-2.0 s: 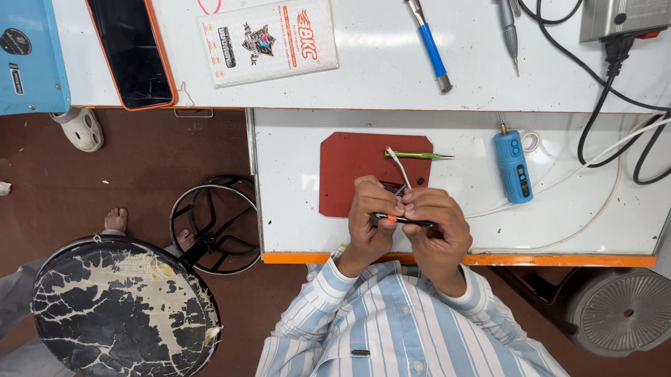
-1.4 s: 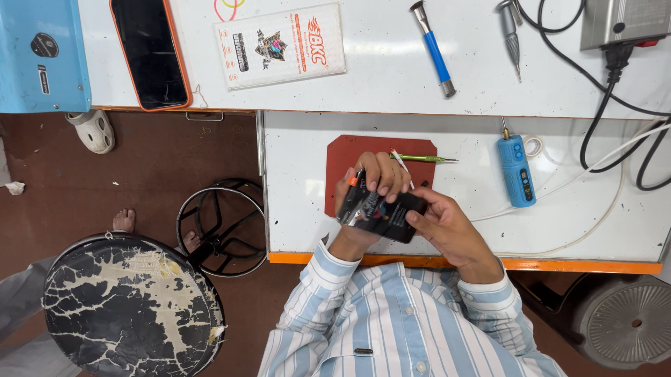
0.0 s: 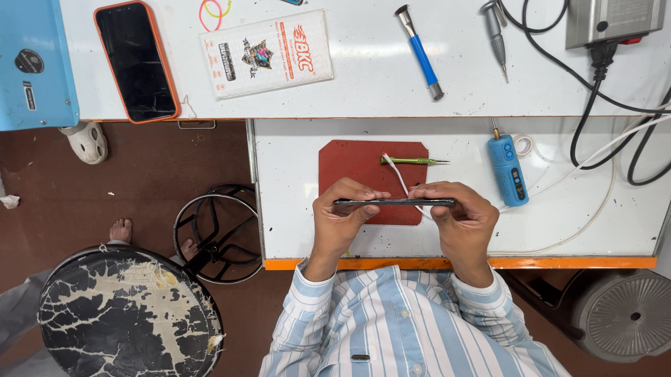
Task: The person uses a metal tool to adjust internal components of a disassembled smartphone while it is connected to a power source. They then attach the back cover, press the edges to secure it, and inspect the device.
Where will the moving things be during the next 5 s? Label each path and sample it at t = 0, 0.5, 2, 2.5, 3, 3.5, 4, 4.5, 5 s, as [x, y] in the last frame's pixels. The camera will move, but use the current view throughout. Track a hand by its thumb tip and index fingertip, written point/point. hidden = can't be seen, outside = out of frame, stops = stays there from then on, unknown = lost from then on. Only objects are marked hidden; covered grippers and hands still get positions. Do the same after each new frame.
left hand: [377, 209]/[371, 199] [368, 200]/[362, 194] [395, 220]/[399, 204] [394, 213]/[393, 198] [394, 211]/[394, 199] [386, 206]/[383, 191] [386, 203]/[381, 189] [376, 194]/[375, 186] [375, 192]/[380, 164]
right hand: [433, 210]/[427, 193] [420, 203]/[428, 174] [414, 213]/[420, 203] [418, 208]/[422, 194] [408, 207]/[411, 193] [426, 200]/[429, 191] [427, 200]/[432, 187] [433, 193]/[436, 186] [440, 185]/[431, 178]

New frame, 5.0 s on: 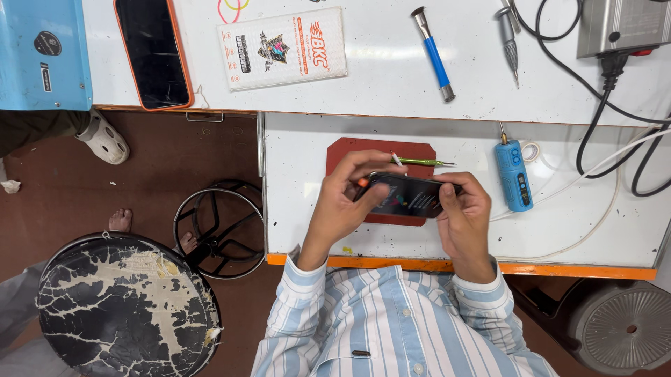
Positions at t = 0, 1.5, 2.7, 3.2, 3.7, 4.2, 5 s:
black smartphone with loose screen panel: [405, 196] [401, 179] [425, 184] [415, 186] [398, 175] [389, 171] [385, 171]
left hand: [383, 190]/[388, 163] [364, 192]/[404, 135] [414, 188]/[411, 169] [405, 186]/[401, 169] [383, 200]/[399, 171] [358, 164]/[364, 161] [347, 158]/[353, 150]
right hand: [447, 187]/[437, 180] [382, 209]/[420, 159] [395, 197]/[443, 166] [397, 195]/[447, 170] [396, 196]/[421, 161] [446, 184]/[456, 147] [437, 177]/[434, 159]

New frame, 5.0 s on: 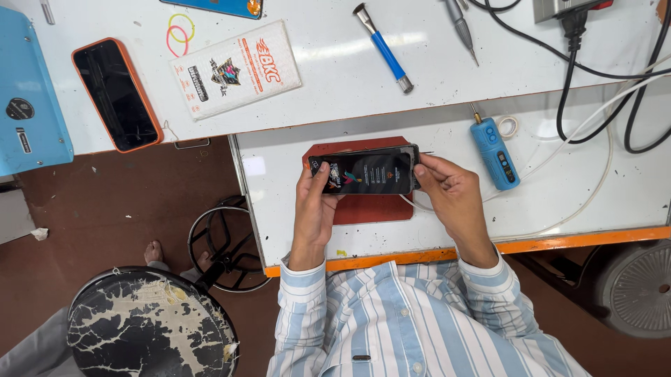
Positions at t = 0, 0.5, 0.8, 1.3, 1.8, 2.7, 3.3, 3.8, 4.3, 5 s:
black smartphone with loose screen panel: [364, 172] [365, 167] [365, 162] [371, 164] [381, 168] [384, 165] [379, 161] [374, 155] [369, 161] [388, 163]
left hand: [323, 165]/[330, 156] [324, 176]/[328, 162] [327, 175]/[331, 165] [326, 165]/[343, 160] [336, 166]/[354, 162] [341, 166]/[355, 162] [339, 166]/[348, 161] [331, 168]/[345, 160] [334, 193]/[338, 179] [363, 203]/[361, 192]
right hand: [416, 170]/[413, 152] [413, 163]/[405, 152] [412, 154]/[404, 142] [399, 192]/[400, 185] [393, 198]/[394, 197] [383, 200]/[374, 196] [382, 200]/[377, 190] [410, 181]/[410, 178] [396, 181]/[392, 170] [405, 175]/[404, 165]

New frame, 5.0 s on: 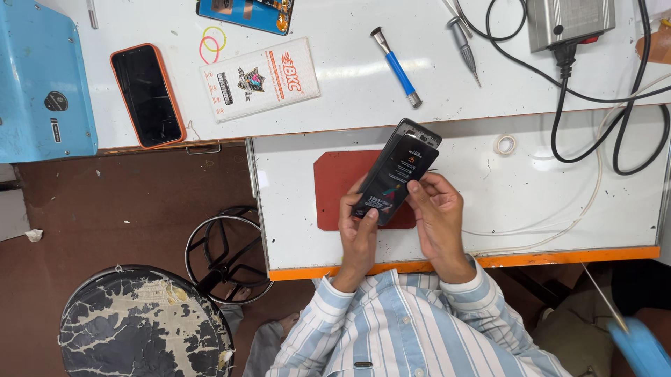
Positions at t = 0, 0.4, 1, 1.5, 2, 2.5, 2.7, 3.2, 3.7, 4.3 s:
black smartphone with loose screen panel: [396, 173] [383, 193] [379, 203] [378, 208] stops
left hand: [371, 210]/[369, 200] [373, 202]/[378, 198] [363, 199]/[372, 186] [367, 196]/[377, 194] [364, 193]/[374, 190] [368, 196]/[378, 192] [370, 195]/[380, 192] [369, 196]/[380, 192] [368, 193]/[379, 187] [359, 187]/[376, 176]
right hand: [413, 185]/[412, 175] [400, 205]/[400, 191] [399, 191]/[398, 176] [396, 187]/[399, 185] [394, 187]/[396, 187] [398, 189]/[399, 190] [400, 186]/[402, 192] [398, 187]/[400, 189] [397, 183]/[399, 186] [430, 186]/[412, 207]

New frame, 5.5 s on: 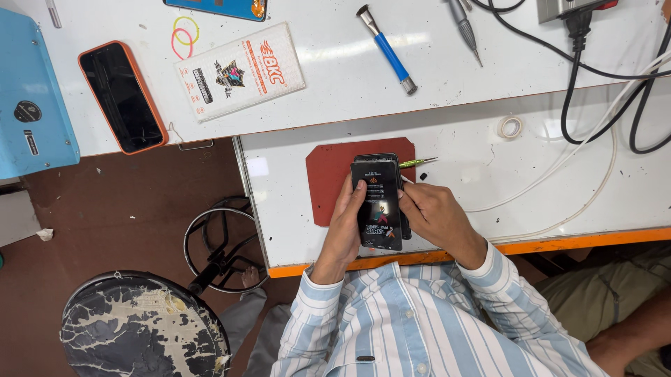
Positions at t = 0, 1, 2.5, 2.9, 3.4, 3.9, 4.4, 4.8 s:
black smartphone with loose screen panel: [379, 203] [370, 192] [385, 175] [387, 177] [392, 180] [392, 188] [397, 205] [400, 214]
left hand: [361, 182]/[375, 169] [344, 172]/[363, 158] [372, 178]/[367, 178] [367, 178]/[364, 194] [376, 188]/[356, 191] [376, 195]/[367, 167] [379, 215]/[371, 190] [389, 227]/[377, 203]
right hand: [396, 192]/[401, 199] [411, 226]/[426, 232] [406, 214]/[422, 177] [410, 217]/[424, 180] [413, 217]/[430, 181] [424, 216]/[425, 193] [430, 229]/[433, 206] [434, 229]/[437, 207]

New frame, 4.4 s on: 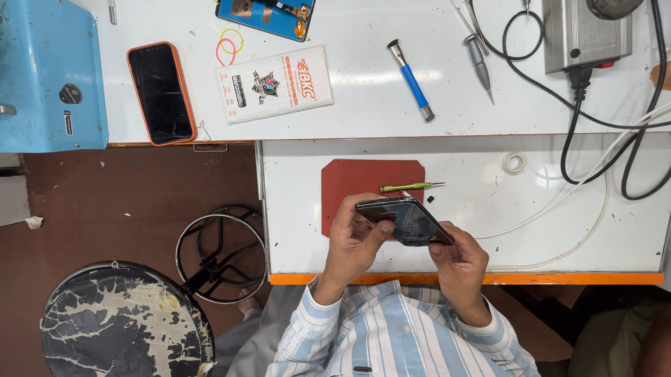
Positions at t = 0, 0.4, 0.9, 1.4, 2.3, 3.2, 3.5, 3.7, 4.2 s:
black smartphone with loose screen panel: [404, 220] [405, 229] [410, 222] [403, 227] [445, 230] [432, 231] [424, 237] [415, 214] [418, 221]
left hand: [389, 226]/[382, 202] [397, 238]/[388, 215] [400, 232]/[399, 210] [392, 230]/[391, 210] [399, 236]/[399, 217] [419, 252]/[416, 226] [418, 267]/[420, 222] [381, 216]/[420, 186] [380, 223]/[422, 191]
right hand: [431, 248]/[435, 226] [434, 248]/[438, 227] [422, 240]/[418, 224] [427, 244]/[424, 227] [480, 226]/[492, 215] [444, 235]/[452, 206] [441, 230]/[447, 200] [429, 185]/[431, 159] [444, 192]/[448, 182]

